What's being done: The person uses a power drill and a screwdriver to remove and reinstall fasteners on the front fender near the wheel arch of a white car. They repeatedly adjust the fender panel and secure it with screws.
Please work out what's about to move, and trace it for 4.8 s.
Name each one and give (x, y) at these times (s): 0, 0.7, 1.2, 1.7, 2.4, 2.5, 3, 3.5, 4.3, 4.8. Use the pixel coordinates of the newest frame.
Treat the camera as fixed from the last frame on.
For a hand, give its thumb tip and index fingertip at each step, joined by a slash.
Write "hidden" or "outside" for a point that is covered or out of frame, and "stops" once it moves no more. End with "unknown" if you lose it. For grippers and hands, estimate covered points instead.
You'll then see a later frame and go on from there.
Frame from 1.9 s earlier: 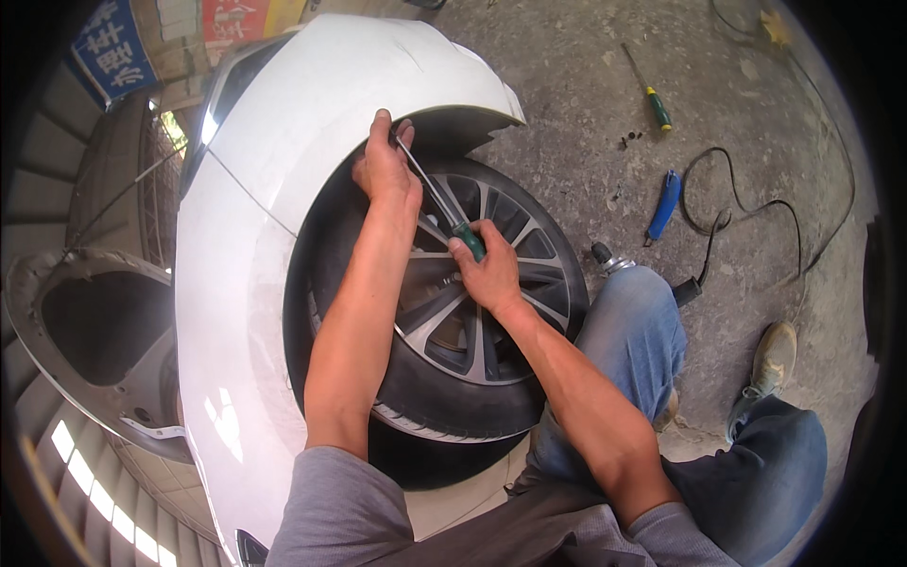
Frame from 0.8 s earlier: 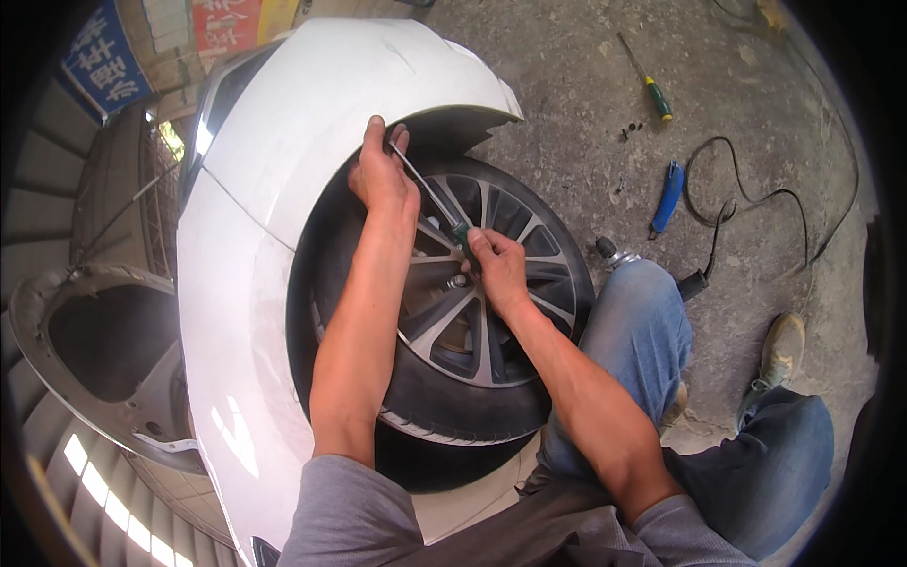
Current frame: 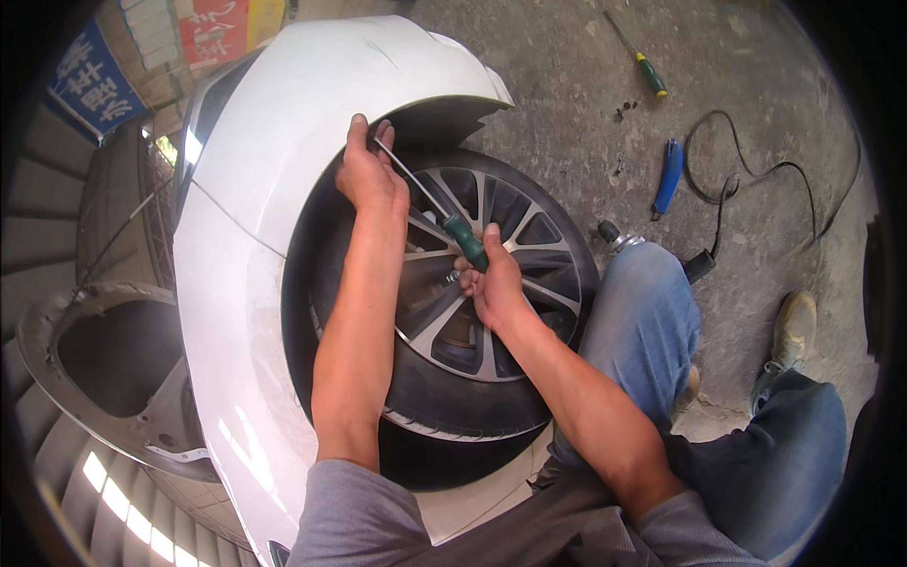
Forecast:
right hand: (485, 230)/(470, 238) (489, 229)/(470, 242) (494, 225)/(473, 225) (497, 224)/(477, 237) (491, 228)/(480, 238) (485, 231)/(476, 243) (499, 218)/(474, 235) (498, 220)/(482, 229) (499, 224)/(480, 231) (491, 229)/(471, 240)

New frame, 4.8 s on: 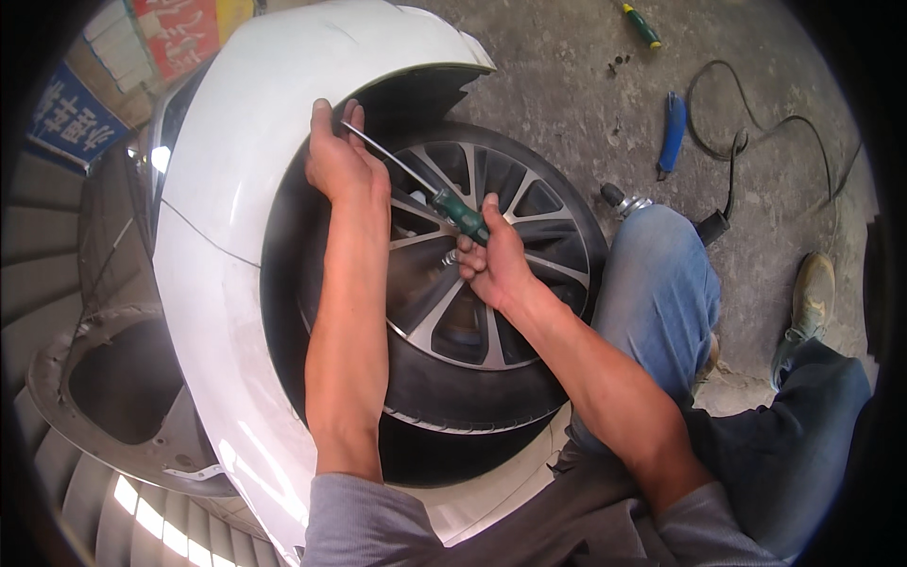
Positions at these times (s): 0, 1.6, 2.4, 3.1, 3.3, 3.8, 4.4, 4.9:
right hand: (484, 204)/(463, 218) (475, 208)/(467, 206) (463, 210)/(444, 214) (466, 201)/(444, 218) (450, 227)/(445, 211) (448, 204)/(432, 185) (444, 214)/(436, 190) (454, 201)/(447, 196)

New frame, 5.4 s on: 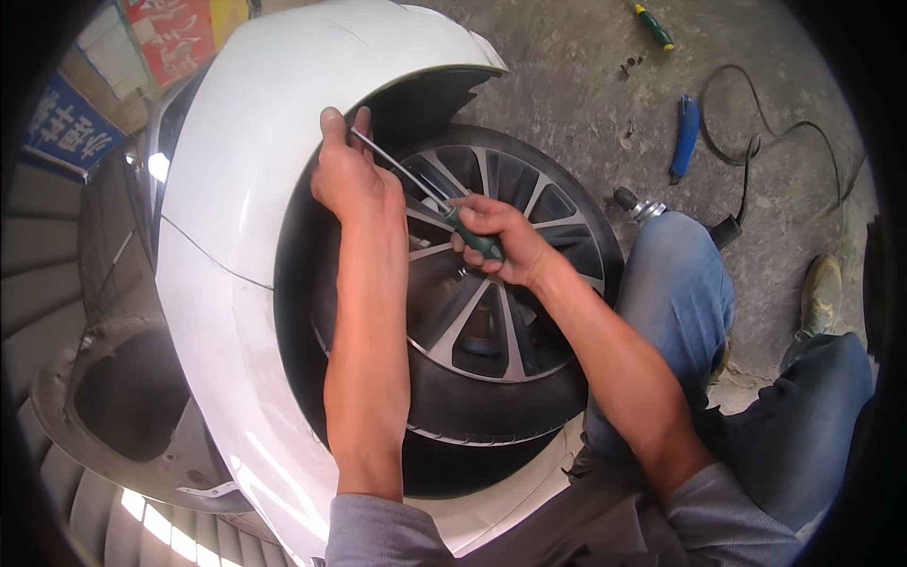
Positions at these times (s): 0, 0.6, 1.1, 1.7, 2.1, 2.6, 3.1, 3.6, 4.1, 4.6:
green-handled screwdriver: (437, 201) (447, 189) (480, 212) (487, 171) (492, 146) (497, 143) (474, 155) (481, 137) (488, 125) hidden
left hand: (328, 118)/(343, 128) (336, 107)/(349, 121) (354, 103)/(369, 117) (351, 92)/(374, 105) (366, 81)/(380, 98) (369, 77)/(374, 93) (368, 77)/(377, 93) (358, 80)/(377, 94) stops
right hand: (461, 218)/(448, 212) (495, 228)/(500, 210) (508, 201)/(479, 220) (513, 210)/(474, 210) (534, 199)/(507, 198) (539, 198)/(515, 199) (532, 218)/(500, 217) (535, 211)/(508, 206) (543, 197)/(517, 196) (539, 198)/(512, 197)

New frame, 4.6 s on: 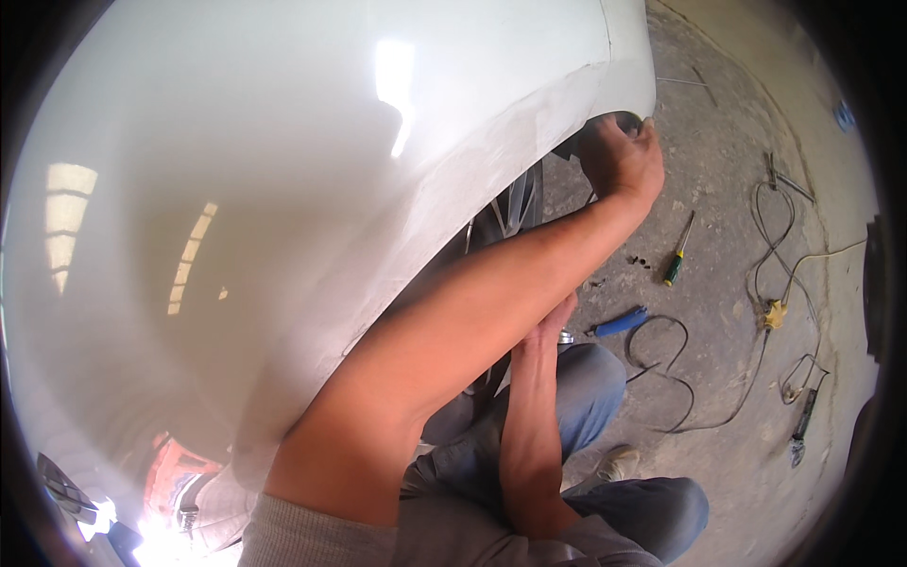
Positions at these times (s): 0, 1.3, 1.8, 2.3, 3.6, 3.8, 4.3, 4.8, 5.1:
green-handled screwdriver: hidden (569, 243) (573, 250) (566, 268) hidden hidden (551, 221) stops
left hand: (640, 121)/(618, 128) (610, 121)/(598, 120) (598, 123)/(594, 131) (605, 143)/(608, 151) (604, 136)/(603, 126) (606, 135)/(605, 126) (643, 121)/(610, 142) (632, 124)/(600, 144) (636, 120)/(599, 143)
right hand: (557, 269)/(542, 248) (529, 266)/(537, 241) (536, 269)/(545, 244) (546, 269)/(561, 239) (537, 238)/(548, 213) (542, 238)/(548, 217) (542, 231)/(541, 229) (550, 230)/(554, 229) (562, 235)/(528, 233)

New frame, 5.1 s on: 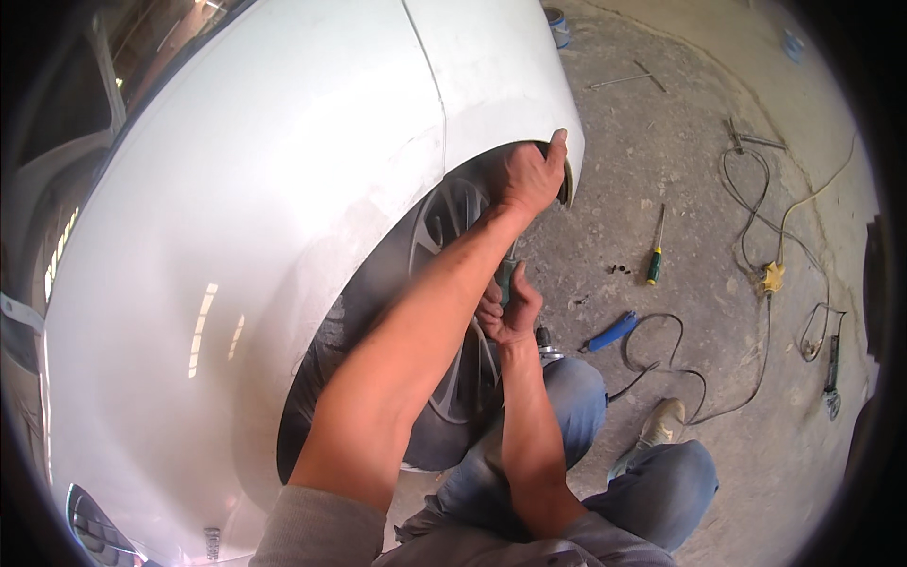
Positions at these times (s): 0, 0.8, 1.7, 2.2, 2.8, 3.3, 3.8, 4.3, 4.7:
left hand: (566, 134)/(541, 166) (563, 132)/(542, 157) (563, 134)/(542, 151) stops
right hand: (524, 261)/(491, 266) (528, 271)/(503, 254) (528, 267)/(502, 256) (516, 269)/(516, 249) (512, 289)/(522, 281) (521, 279)/(499, 273) (511, 288)/(515, 276) (518, 276)/(500, 267) (507, 284)/(516, 279)

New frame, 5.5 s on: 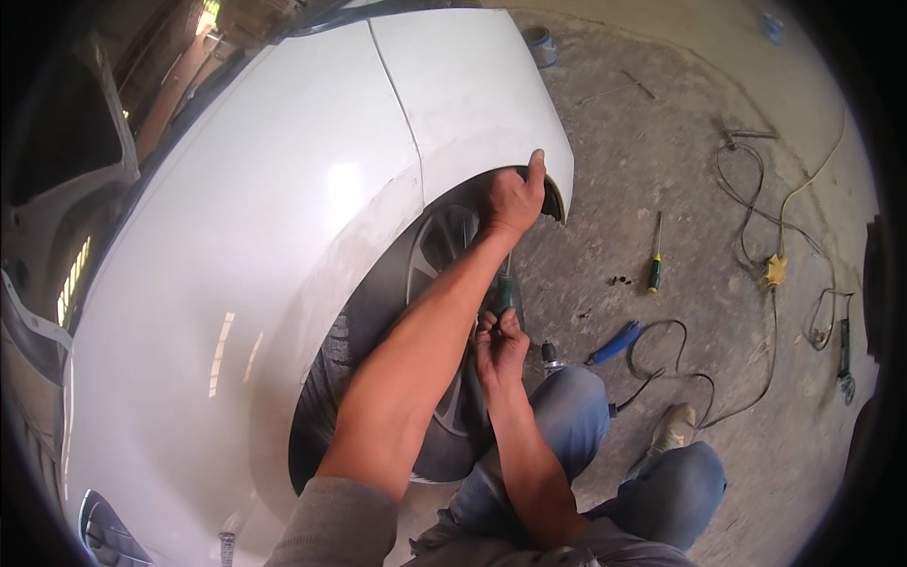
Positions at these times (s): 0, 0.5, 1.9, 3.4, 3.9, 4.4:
right hand: (511, 308)/(499, 303) (523, 300)/(499, 292) (527, 303)/(508, 300) (522, 300)/(496, 300) (520, 300)/(493, 292) (535, 294)/(511, 293)

